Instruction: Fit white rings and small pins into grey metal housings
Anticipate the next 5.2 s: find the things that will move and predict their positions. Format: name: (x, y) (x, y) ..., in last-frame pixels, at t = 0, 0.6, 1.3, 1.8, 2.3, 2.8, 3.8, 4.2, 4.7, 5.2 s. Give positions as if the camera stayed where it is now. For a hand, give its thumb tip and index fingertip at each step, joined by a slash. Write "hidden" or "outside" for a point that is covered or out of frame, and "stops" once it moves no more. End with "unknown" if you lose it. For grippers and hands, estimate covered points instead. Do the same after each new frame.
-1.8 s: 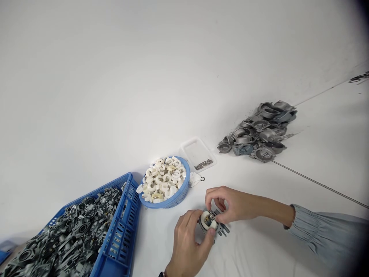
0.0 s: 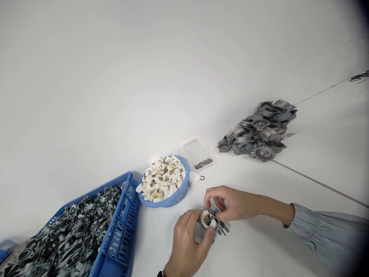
grey metal housing with white ring: (212, 222) (212, 222) (211, 221) (211, 221) (211, 220) (211, 219) (211, 219) (211, 220) (212, 216) (212, 210)
right hand: (221, 220)/(209, 210) (221, 219)/(211, 213) (220, 222)/(211, 213) (221, 221)/(211, 213) (221, 234)/(205, 212) (224, 242)/(202, 214) (219, 239)/(201, 220) (220, 239)/(202, 221) (218, 235)/(204, 215) (217, 227)/(203, 207)

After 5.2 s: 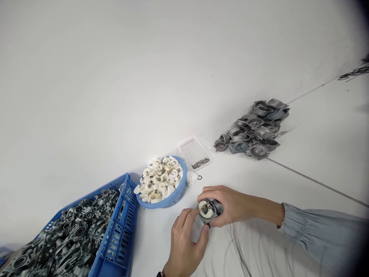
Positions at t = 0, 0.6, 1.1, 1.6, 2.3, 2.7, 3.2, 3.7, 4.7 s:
grey metal housing with white ring: (209, 209) (208, 203) (208, 202) (209, 198) (210, 195) (210, 193) (210, 190) (212, 180) (229, 152)
left hand: (201, 224)/(202, 214) (202, 226)/(204, 216) (203, 226)/(205, 218) (203, 227)/(206, 222) (204, 228)/(207, 225) stops
right hand: (214, 226)/(201, 207) (212, 219)/(199, 199) (212, 216)/(199, 198) (211, 210)/(199, 193) (211, 207)/(200, 190) (211, 205)/(201, 189) (211, 201)/(201, 185) (210, 187)/(204, 173) (224, 157)/(225, 144)

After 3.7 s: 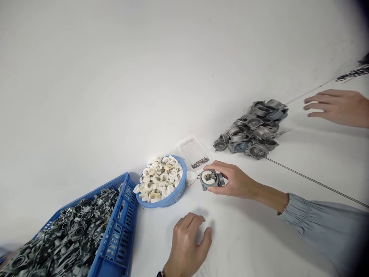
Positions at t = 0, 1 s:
grey metal housing with white ring: (212, 178) (229, 151)
right hand: (210, 186)/(203, 172) (224, 156)/(225, 144)

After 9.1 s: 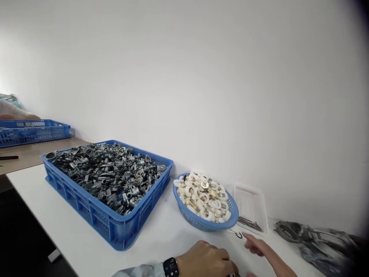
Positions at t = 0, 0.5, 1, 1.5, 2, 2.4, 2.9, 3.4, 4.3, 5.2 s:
grey metal housing: (233, 275) outside outside outside outside outside outside outside outside outside
white plastic ring: hidden hidden hidden (215, 202) outside outside outside outside hidden outside

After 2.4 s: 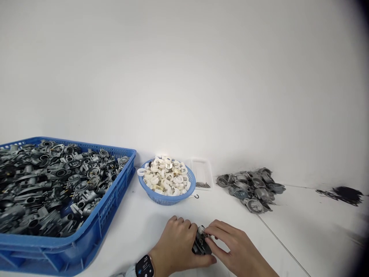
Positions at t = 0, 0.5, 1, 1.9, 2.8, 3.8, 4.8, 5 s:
white plastic ring: (201, 231) (201, 233) (201, 238) hidden (197, 239) (197, 235) stops
small metal pin: hidden hidden hidden hidden (207, 205) (205, 220) (206, 226) (203, 222)
left hand: (213, 262)/(193, 241) (207, 254)/(194, 240) (211, 264)/(196, 235) (201, 247)/(203, 230) (199, 248)/(202, 231) (197, 238)/(197, 233) stops
right hand: (210, 236)/(203, 239) (209, 244)/(203, 244) (218, 215)/(214, 213) (200, 184)/(202, 184) (205, 199)/(202, 199) (205, 225)/(199, 218) stops

